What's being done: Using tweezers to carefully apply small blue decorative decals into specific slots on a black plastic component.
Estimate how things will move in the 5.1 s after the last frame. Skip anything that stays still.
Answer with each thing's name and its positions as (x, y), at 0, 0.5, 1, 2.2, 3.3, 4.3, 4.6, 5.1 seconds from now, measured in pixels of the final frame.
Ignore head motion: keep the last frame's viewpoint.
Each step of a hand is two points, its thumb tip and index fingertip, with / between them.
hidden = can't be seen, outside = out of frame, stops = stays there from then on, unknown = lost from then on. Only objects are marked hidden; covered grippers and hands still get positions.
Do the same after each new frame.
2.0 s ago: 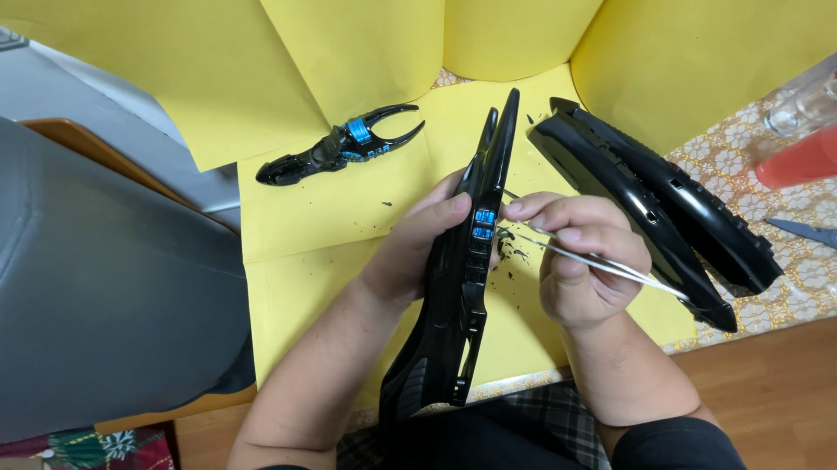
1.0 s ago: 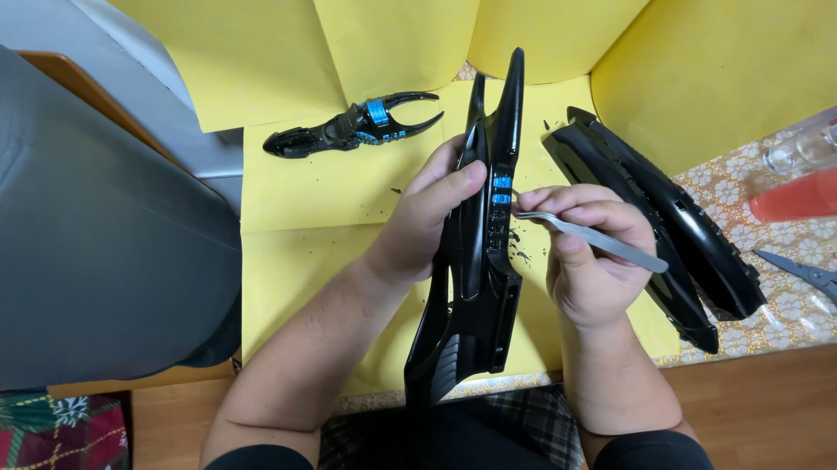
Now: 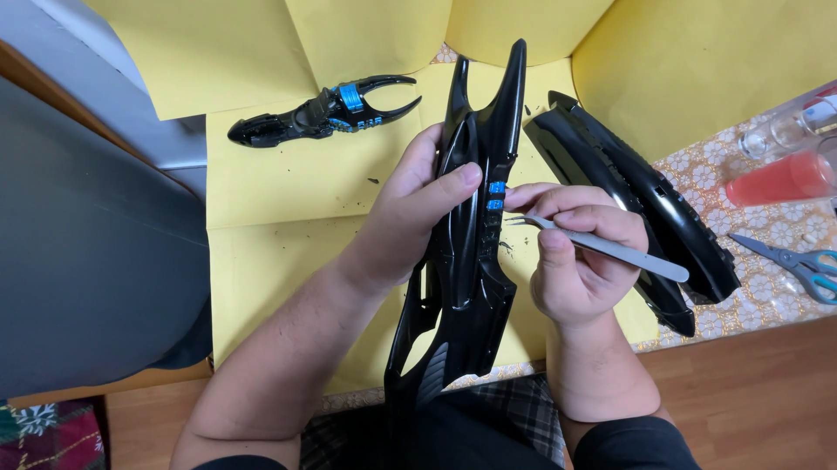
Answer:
curved metal tweezers: (599, 244) (592, 248) (588, 238) (589, 210) (589, 230) (577, 204) (568, 194) (585, 206)
left hand: (472, 170)/(471, 130) (476, 168)/(471, 131) (475, 169)/(469, 130) (486, 180)/(473, 123) (484, 181)/(478, 130) (498, 197)/(485, 136) (497, 197)/(485, 133) (488, 180)/(476, 119)
right hand: (554, 228)/(568, 225) (542, 229)/(558, 226) (536, 218)/(550, 218) (537, 209)/(549, 212) (539, 218)/(543, 228) (525, 210)/(536, 214) (527, 202)/(537, 204) (541, 206)/(547, 205)

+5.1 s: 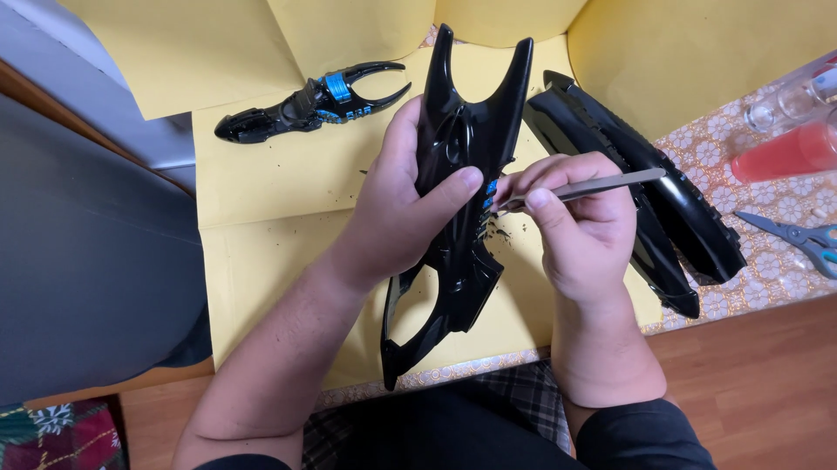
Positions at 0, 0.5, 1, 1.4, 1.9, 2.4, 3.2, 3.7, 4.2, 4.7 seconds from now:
left hand: (475, 169)/(463, 104) (474, 170)/(462, 104) (474, 167)/(464, 109) (472, 168)/(460, 104) (473, 167)/(462, 106) (468, 163)/(461, 101) (462, 158)/(459, 106) (463, 157)/(462, 110) (457, 151)/(462, 116) (463, 156)/(466, 121)

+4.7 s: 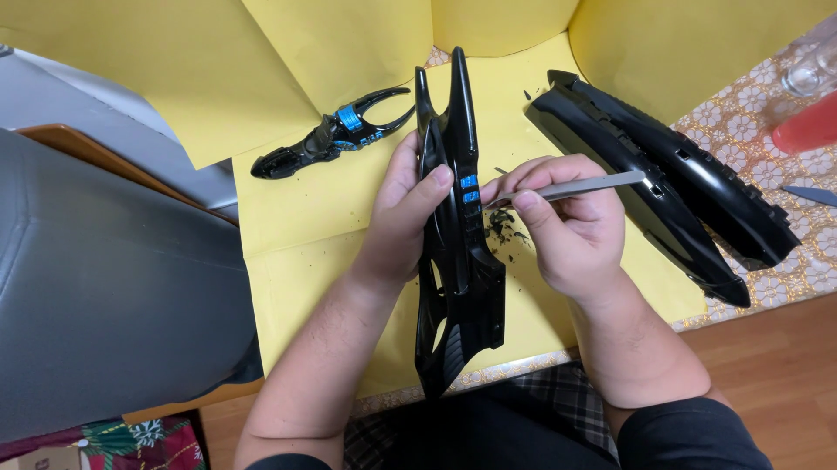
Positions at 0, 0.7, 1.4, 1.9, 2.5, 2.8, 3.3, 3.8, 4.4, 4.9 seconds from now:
large black forked plastic component: (456, 227) (451, 225) (457, 219) (456, 220) (447, 209) (446, 210) (424, 222) (436, 226) (464, 237) (468, 242)
curved metal tweezers: (565, 189) (562, 200) (552, 194) (566, 169) (528, 201) (524, 202) (572, 194) (574, 186) (563, 210) (572, 219)
left hand: (448, 171)/(453, 137) (451, 170)/(445, 122) (474, 197)/(455, 141) (471, 197)/(449, 123) (463, 200)/(408, 114) (465, 206)/(423, 115) (408, 172)/(400, 102) (414, 170)/(426, 126) (445, 167)/(455, 147) (454, 174)/(462, 151)
right hand: (521, 194)/(526, 192) (517, 198)/(524, 194) (509, 204)/(518, 208) (530, 188)/(537, 185) (490, 216)/(504, 223) (499, 212)/(528, 227) (539, 196)/(513, 196) (587, 188)/(559, 174) (534, 221)/(547, 198) (516, 220)/(545, 204)

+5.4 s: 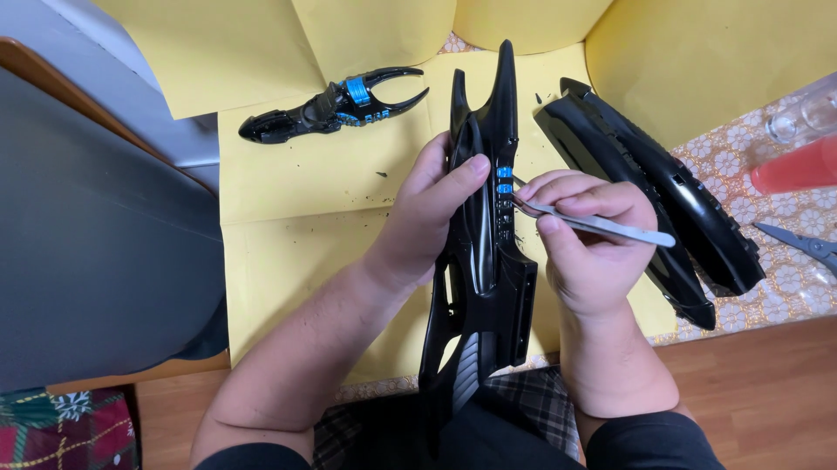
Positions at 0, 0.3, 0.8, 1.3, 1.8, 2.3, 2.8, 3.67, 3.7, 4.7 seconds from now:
curved metal tweezers: (595, 225) (586, 206) (572, 205) (569, 209) (583, 204) (599, 208) (596, 219) (610, 226) (611, 226) (599, 226)
left hand: (484, 165)/(483, 141) (485, 162)/(489, 144) (486, 165)/(493, 144) (491, 167)/(498, 142) (484, 168)/(487, 142) (496, 178)/(487, 127) (495, 183)/(493, 134) (505, 195)/(489, 114) (504, 196)/(488, 114) (500, 191)/(495, 138)
right hand: (531, 215)/(561, 210) (544, 210)/(564, 197) (546, 218)/(558, 204) (546, 222)/(555, 207) (565, 216)/(574, 199) (557, 219)/(573, 203) (549, 235)/(572, 217) (605, 237)/(588, 223) (606, 234)/(584, 223) (585, 240)/(547, 223)

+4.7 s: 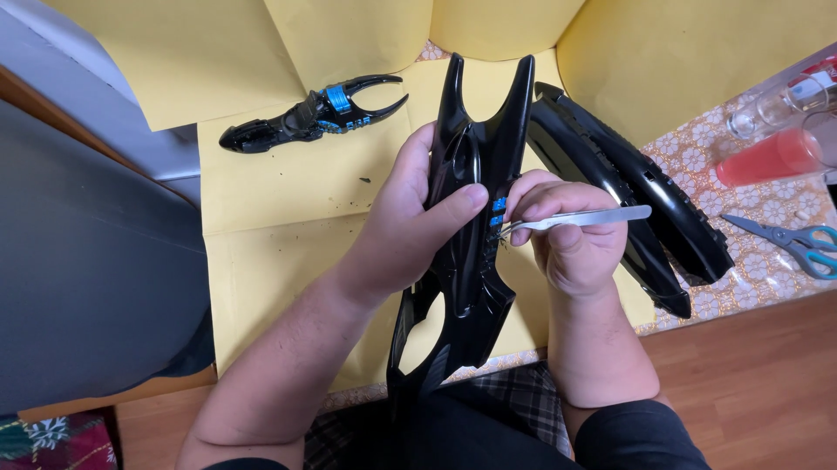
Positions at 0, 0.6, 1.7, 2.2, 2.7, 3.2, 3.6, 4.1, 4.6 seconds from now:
large black forked plastic component: (462, 243) (462, 245) (464, 259) (470, 249) (471, 242) (473, 242) (472, 239) (473, 232) (473, 226)
curved metal tweezers: (575, 219) (583, 231) (584, 224) (575, 214) (562, 210) (582, 222) (589, 232) (568, 213) (556, 205)
left hand: (481, 189)/(474, 139) (482, 192)/(478, 141) (492, 194)/(501, 172) (486, 196)/(486, 147) (485, 195)/(483, 144) (488, 196)/(479, 141) (487, 195)/(478, 134) (480, 193)/(465, 132) (477, 186)/(462, 132)
right hand: (563, 232)/(527, 219) (550, 250)/(531, 226) (550, 242)/(529, 227) (554, 227)/(526, 225) (556, 223)/(524, 219) (563, 236)/(530, 225) (560, 241)/(536, 225) (560, 220)/(531, 216) (557, 208)/(522, 212)

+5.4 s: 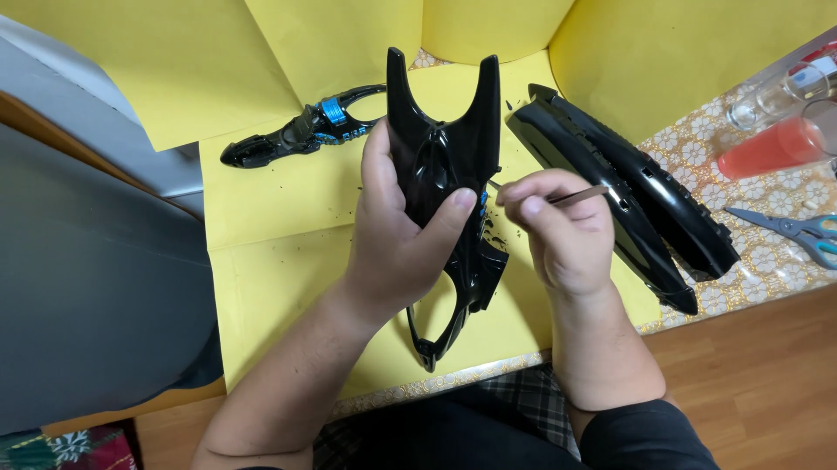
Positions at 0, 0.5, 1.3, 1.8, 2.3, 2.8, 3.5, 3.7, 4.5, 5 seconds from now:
large black forked plastic component: (445, 215) (447, 209) (450, 211) (448, 216) (430, 226) (405, 221) (410, 244) (417, 257) (434, 257) (439, 259)
curved metal tweezers: (565, 201) (536, 216) (528, 217) (582, 252) (533, 206) (548, 180) (535, 194) (523, 209) (494, 200) (492, 199)
left hand: (464, 189)/(422, 112) (474, 198)/(409, 114) (477, 200)/(410, 116) (464, 181)/(421, 111) (421, 155)/(420, 109) (391, 150)/(410, 110) (374, 171)/(411, 150) (382, 185)/(419, 175) (401, 190)/(428, 185) (408, 193)/(429, 182)
right hand: (525, 201)/(514, 193) (486, 215)/(489, 211) (490, 215)/(490, 223) (537, 248)/(538, 259) (498, 212)/(499, 212) (514, 169)/(497, 182) (524, 202)/(511, 179) (515, 212)/(500, 198) (485, 204)/(479, 192) (486, 204)/(478, 191)

